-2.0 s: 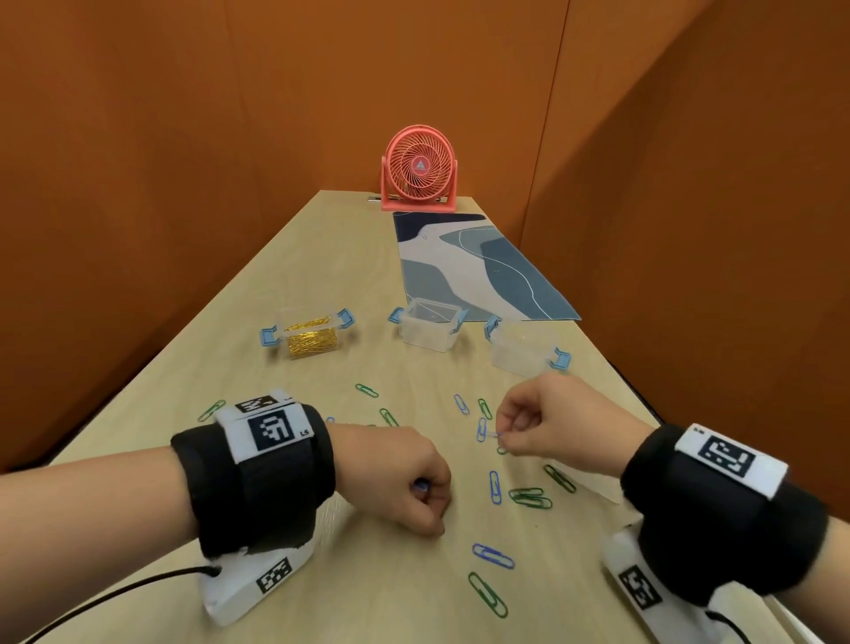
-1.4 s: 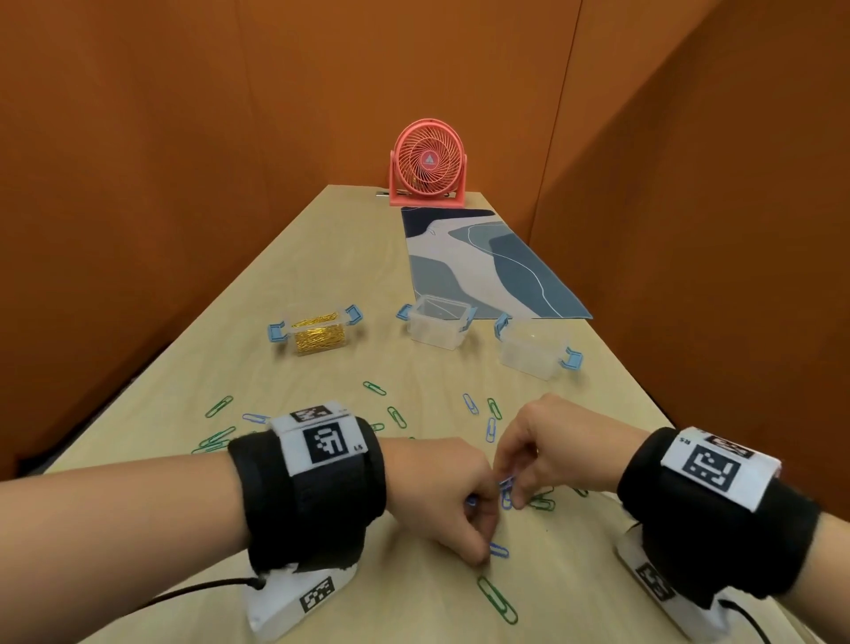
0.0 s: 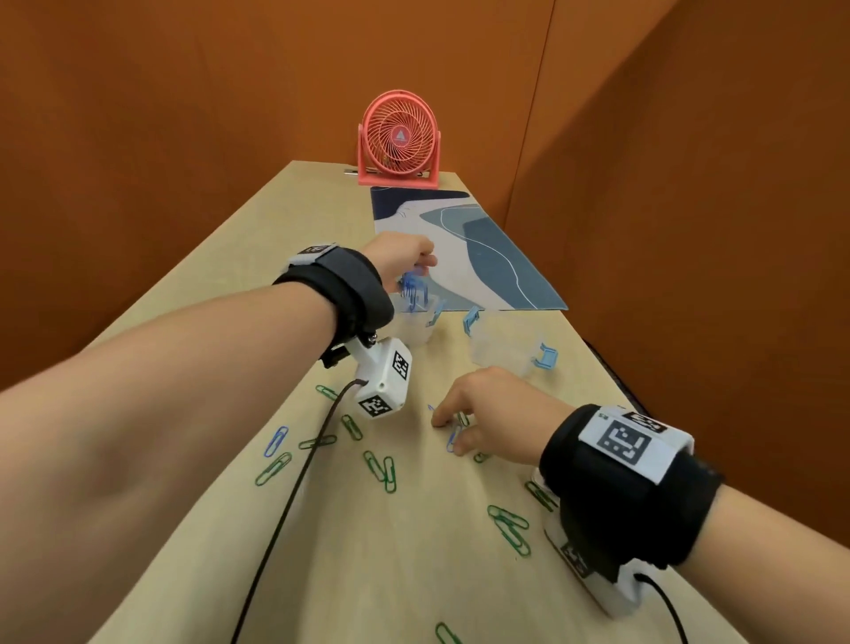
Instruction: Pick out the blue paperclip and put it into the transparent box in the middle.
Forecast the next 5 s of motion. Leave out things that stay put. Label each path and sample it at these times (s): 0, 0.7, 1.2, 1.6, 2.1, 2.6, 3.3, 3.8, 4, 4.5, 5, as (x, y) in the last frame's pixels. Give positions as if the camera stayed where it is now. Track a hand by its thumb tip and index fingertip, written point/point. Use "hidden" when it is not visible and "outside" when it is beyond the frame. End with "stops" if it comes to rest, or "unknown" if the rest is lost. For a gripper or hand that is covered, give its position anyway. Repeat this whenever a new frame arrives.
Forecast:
bunch of blue paperclips: (414, 291) (399, 333) (399, 333) (399, 333) (399, 333) (399, 333) (399, 333) (399, 333) (399, 333) hidden hidden
small bunch of blue paperclips: hidden hidden hidden (196, 376) (215, 393) (236, 414) (346, 484) (356, 493) (367, 487) (381, 319) hidden
blue paperclip: (434, 410) (434, 410) (434, 410) (415, 433) (424, 402) hidden hidden hidden hidden hidden hidden
left hand: (430, 247)/(439, 256) (284, 442)/(270, 432) (287, 422)/(291, 415) (202, 358)/(216, 356) (200, 437)/(191, 438) (252, 409)/(231, 392) (401, 477)/(401, 494) (399, 459)/(402, 497) (414, 445)/(411, 491) (402, 313)/(407, 320) (388, 308)/(380, 318)
right hand: (451, 444)/(425, 417) (437, 444)/(431, 436) (440, 446)/(438, 394) (431, 428)/(429, 420) (438, 393)/(439, 400) (494, 536)/(501, 538) (427, 522)/(437, 482) (422, 530)/(427, 517) (420, 496)/(425, 487) (477, 450)/(481, 418) (513, 578)/(513, 482)

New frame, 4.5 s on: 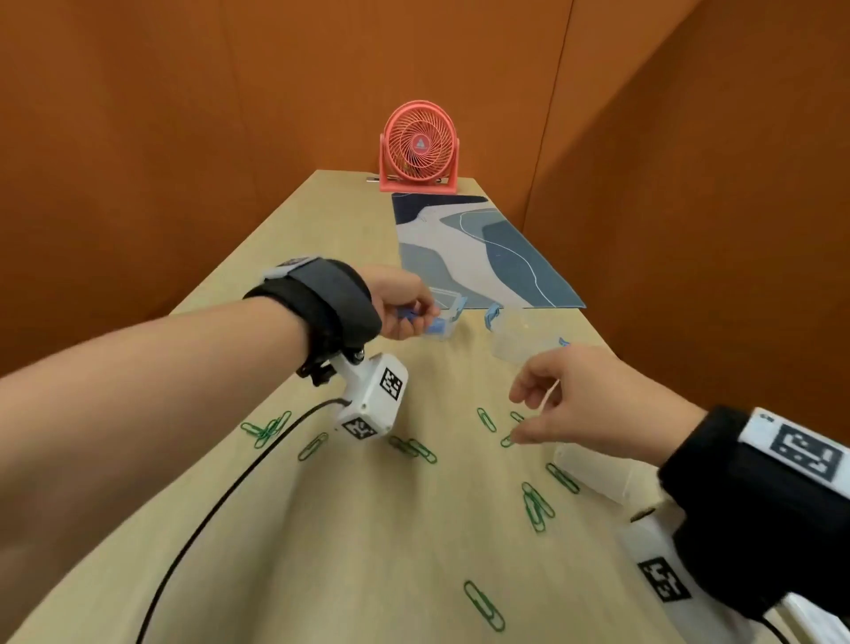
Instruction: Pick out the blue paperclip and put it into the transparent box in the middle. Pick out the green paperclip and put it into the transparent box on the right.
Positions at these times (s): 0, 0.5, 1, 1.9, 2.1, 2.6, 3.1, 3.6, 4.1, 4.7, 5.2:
green paperclip: (483, 605) (483, 605) (483, 605) (483, 605) (432, 491) (402, 505) (402, 505) hidden hidden hidden hidden
bunch of green paperclips: hidden hidden hidden hidden hidden (371, 449) (385, 452) (389, 449) (385, 451) (502, 303) (510, 329)
left hand: (428, 308)/(434, 314) (416, 303)/(408, 314) (178, 390)/(160, 385) (181, 413)/(169, 440) (294, 409)/(294, 421) (337, 381)/(354, 383) (347, 470)/(349, 418) (389, 498)/(407, 409) (377, 450)/(381, 436) (511, 297)/(503, 289) (413, 317)/(427, 324)
right hand: (501, 430)/(504, 401) (536, 547)/(534, 464) (495, 615)/(497, 495) (488, 543)/(489, 422) (426, 522)/(420, 431) (431, 495)/(435, 413) (424, 510)/(424, 422) (387, 500)/(392, 410) (399, 437)/(397, 437) (544, 280)/(542, 283) (512, 347)/(510, 347)

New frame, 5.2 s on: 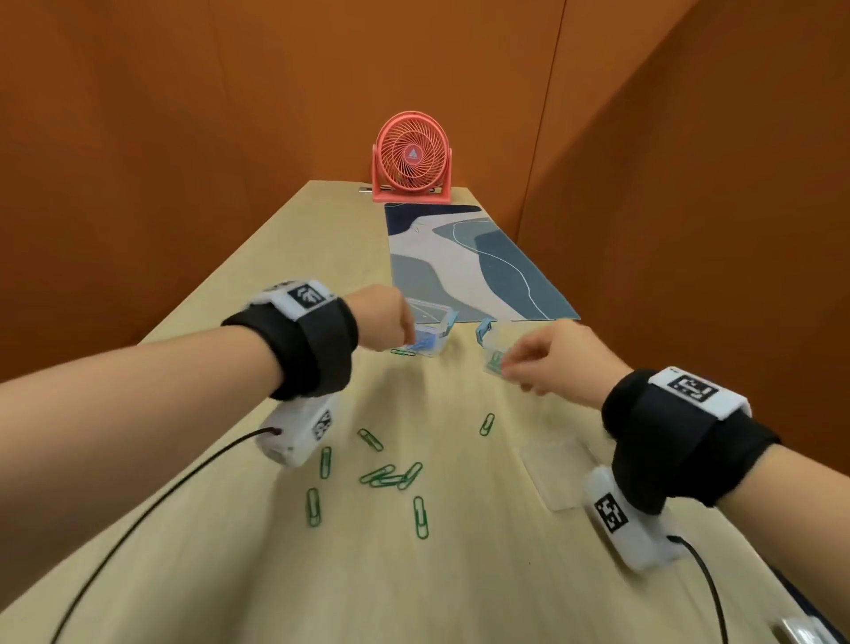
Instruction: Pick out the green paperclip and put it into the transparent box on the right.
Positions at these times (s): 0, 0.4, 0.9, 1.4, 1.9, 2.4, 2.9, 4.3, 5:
bunch of green paperclips: (500, 345) (506, 368) (506, 368) (506, 368) (506, 368) (506, 368) (506, 368) hidden hidden
small bunch of green paperclips: (390, 475) (390, 475) (385, 474) (372, 469) (374, 470) (356, 475) (359, 480) hidden hidden
green paperclip: hidden hidden hidden hidden hidden hidden hidden (353, 470) (329, 454)
green paperclip: hidden hidden hidden hidden hidden hidden hidden (418, 505) (352, 476)
left hand: (401, 333)/(416, 339) (380, 381)/(415, 382) (338, 498)/(360, 434) (345, 493)/(361, 451) (362, 441)/(389, 424) (346, 511)/(354, 431) (350, 468)/(357, 465) (332, 499)/(347, 454) (331, 464)/(332, 449)
right hand: (502, 364)/(501, 364) (427, 479)/(417, 457) (390, 515)/(378, 442) (371, 493)/(361, 450) (357, 493)/(383, 435) (354, 525)/(346, 458) (359, 490)/(372, 489) (409, 530)/(421, 490) (345, 482)/(341, 441)

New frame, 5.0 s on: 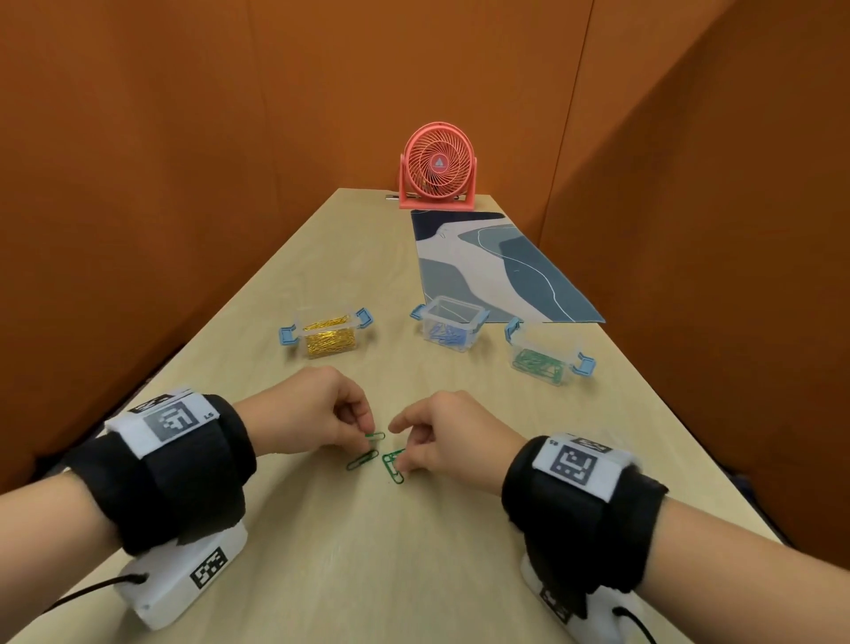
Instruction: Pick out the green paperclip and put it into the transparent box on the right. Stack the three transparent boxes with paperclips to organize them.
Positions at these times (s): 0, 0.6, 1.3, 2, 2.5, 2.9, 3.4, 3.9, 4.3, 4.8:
clear box for blue paperclips: (452, 323) (452, 323) (452, 323) (452, 323) (454, 323) (455, 323) (457, 324) (432, 323) (444, 417) (446, 419)
clear box for green paperclips: (546, 355) (546, 355) (546, 355) (546, 355) (546, 355) (552, 358) (478, 407) (443, 428) (435, 461) (434, 461)
green paperclip: (373, 437) (388, 465) (402, 456) (429, 404) (541, 313) hidden hidden hidden hidden hidden
green paperclip: (394, 457) (409, 458) (445, 441) (451, 471) hidden hidden hidden hidden hidden hidden
left hand: (375, 445)/(376, 432) (384, 473)/(383, 469) (394, 461)/(398, 459) (425, 406)/(427, 409) (534, 314)/(533, 322) (528, 356)/(538, 346) (420, 335)/(461, 288) (438, 347)/(435, 304) (451, 437)/(472, 379) (455, 435)/(466, 382)
right hand: (389, 461)/(383, 425) (414, 451)/(416, 441) (443, 441)/(452, 447) (455, 474)/(471, 469) (548, 313)/(557, 328) (542, 351)/(550, 322) (480, 431)/(472, 363) (437, 465)/(455, 383) (442, 476)/(451, 420) (457, 464)/(471, 423)

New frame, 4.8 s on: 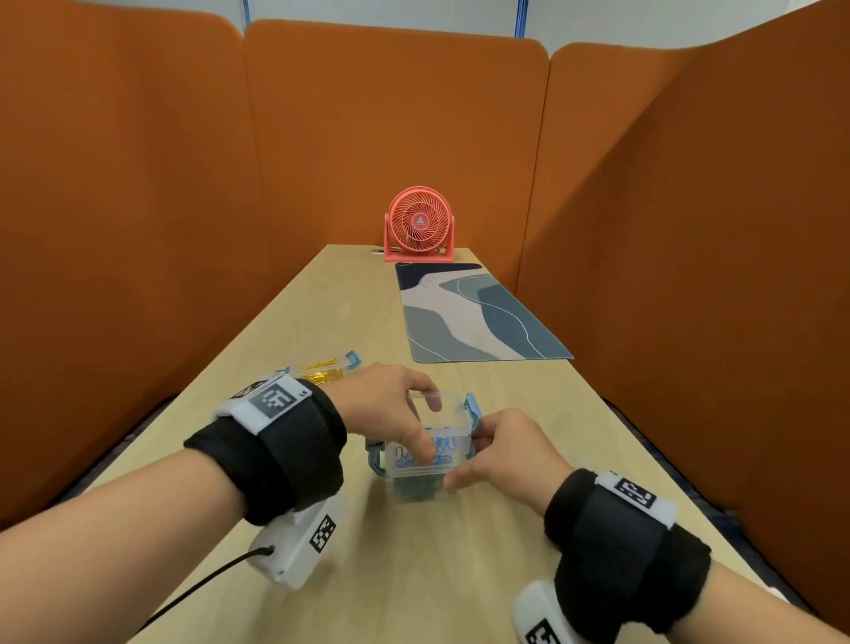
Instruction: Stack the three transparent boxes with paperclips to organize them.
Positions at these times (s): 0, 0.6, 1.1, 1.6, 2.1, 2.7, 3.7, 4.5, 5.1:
clear box of gold paperclips: (320, 370) hidden hidden (334, 371) (368, 342) (411, 389) (417, 405) stops
clear box for blue paperclips: (428, 442) (419, 444) (417, 443) (417, 438) (412, 440) (423, 454) (413, 461) stops
left hand: (435, 456)/(445, 410) (417, 421)/(383, 430) (393, 434)/(380, 433) (341, 391)/(316, 348) (378, 348)/(367, 325) (421, 401)/(426, 354) (420, 426)/(438, 370) (397, 401)/(377, 400) (437, 441)/(441, 371)
right hand: (439, 485)/(451, 449) (416, 450)/(437, 384) (414, 448)/(436, 386) (442, 399)/(451, 406) (464, 415)/(452, 416) (471, 411)/(461, 409) (461, 442)/(429, 398) (419, 423)/(421, 391) (436, 451)/(436, 400)

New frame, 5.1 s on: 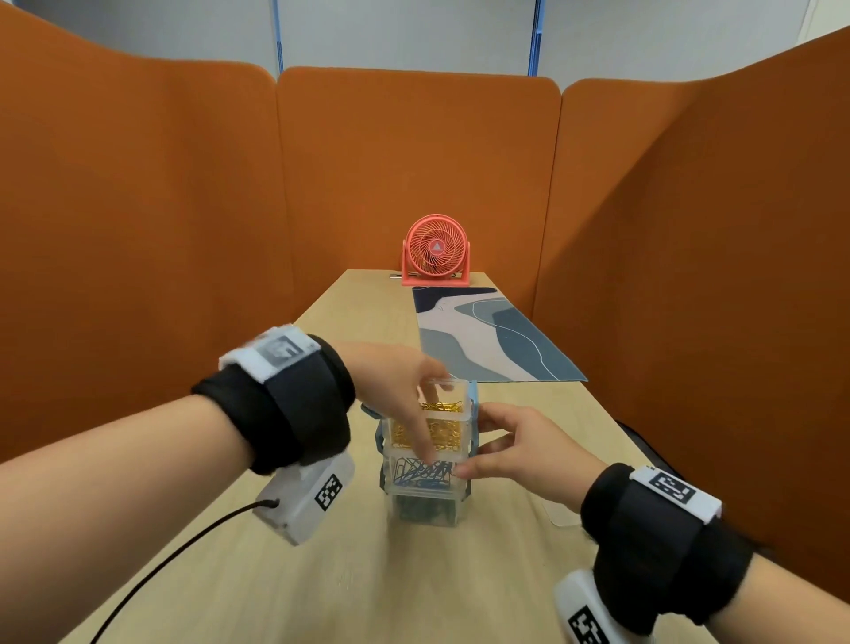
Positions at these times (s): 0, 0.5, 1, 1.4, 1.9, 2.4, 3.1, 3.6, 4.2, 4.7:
clear box of gold paperclips: (430, 418) (435, 416) (429, 412) (430, 424) (430, 424) (430, 424) (430, 424) (430, 424) (430, 424) (413, 424)
clear plastic lid: (560, 513) hidden hidden hidden (537, 369) (450, 363) (457, 389) (450, 389) (422, 395) (424, 385)
left hand: (448, 453)/(453, 388) (458, 454)/(454, 386) (417, 417)/(398, 411) (431, 383)/(399, 390) (495, 348)/(477, 332) (472, 413)/(453, 358) (483, 440)/(466, 380) (475, 444)/(457, 374) (409, 379)/(352, 387) (390, 344)/(382, 358)
right hand: (448, 464)/(448, 415) (441, 466)/(450, 439) (432, 427)/(436, 398) (517, 499)/(548, 424) (519, 398)/(545, 371) (472, 375)/(472, 377) (462, 366)/(462, 376) (466, 380)/(467, 398) (433, 388)/(467, 355) (407, 391)/(434, 377)

